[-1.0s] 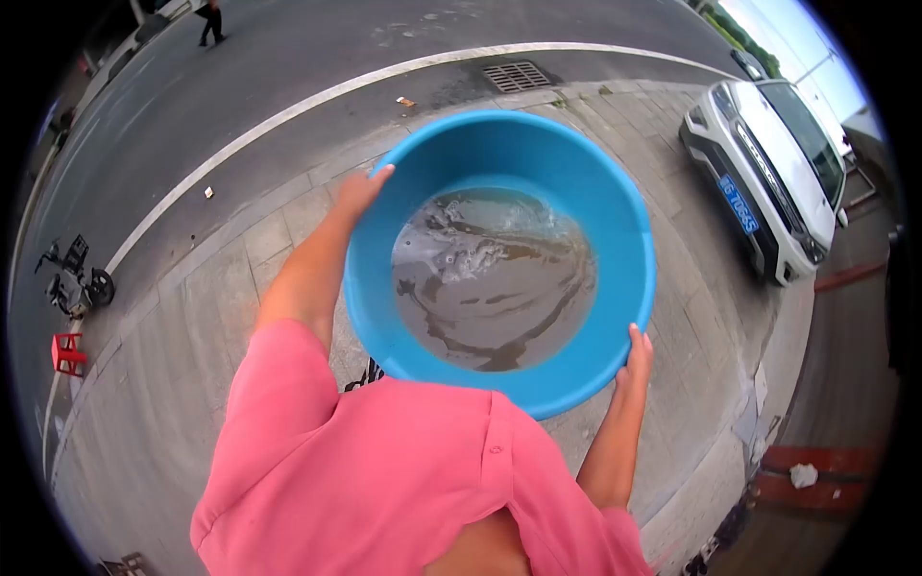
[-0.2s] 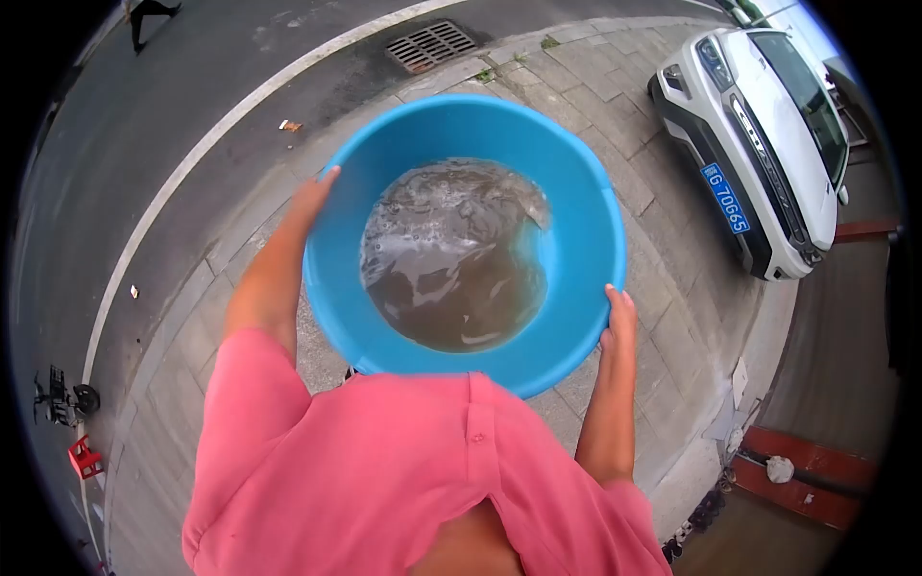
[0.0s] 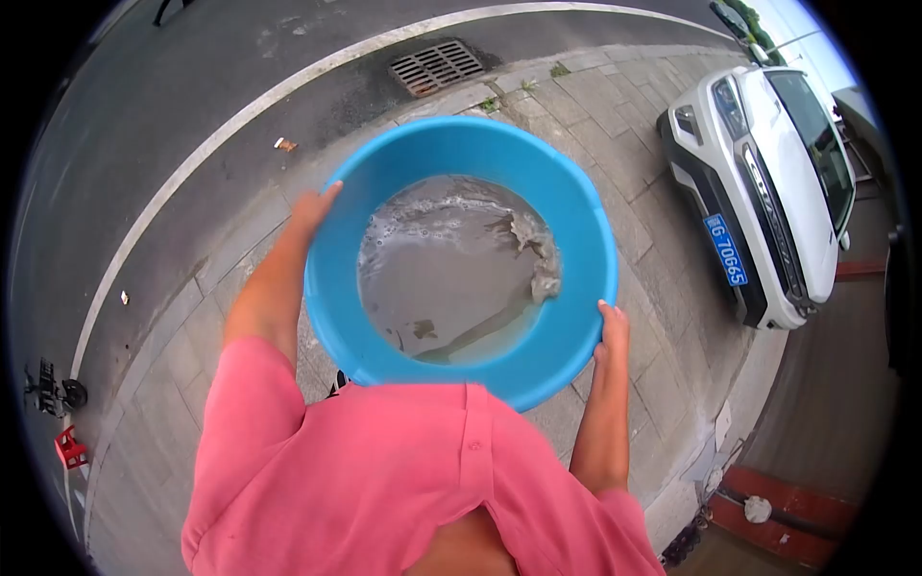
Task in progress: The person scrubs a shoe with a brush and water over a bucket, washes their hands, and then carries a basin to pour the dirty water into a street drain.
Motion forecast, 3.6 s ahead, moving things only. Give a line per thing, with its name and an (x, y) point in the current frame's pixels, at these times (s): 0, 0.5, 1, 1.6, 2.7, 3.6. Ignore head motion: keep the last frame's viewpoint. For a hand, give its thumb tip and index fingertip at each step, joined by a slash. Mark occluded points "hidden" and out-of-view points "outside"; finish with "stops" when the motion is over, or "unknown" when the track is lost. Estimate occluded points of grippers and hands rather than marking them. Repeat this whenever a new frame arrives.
blue plastic basin: (461, 265) (493, 118) (500, 60) (478, 48) (497, 9) outside
left hand: (340, 185)/(322, 200) (417, 66)/(399, 85) (420, 46)/(412, 61) (413, 53)/(411, 62) (479, 101)/(480, 109) (478, 90)/(478, 99)
right hand: (601, 302)/(597, 299) (603, 156)/(600, 161) (574, 55)/(575, 59) (534, 33)/(536, 38) outside outside

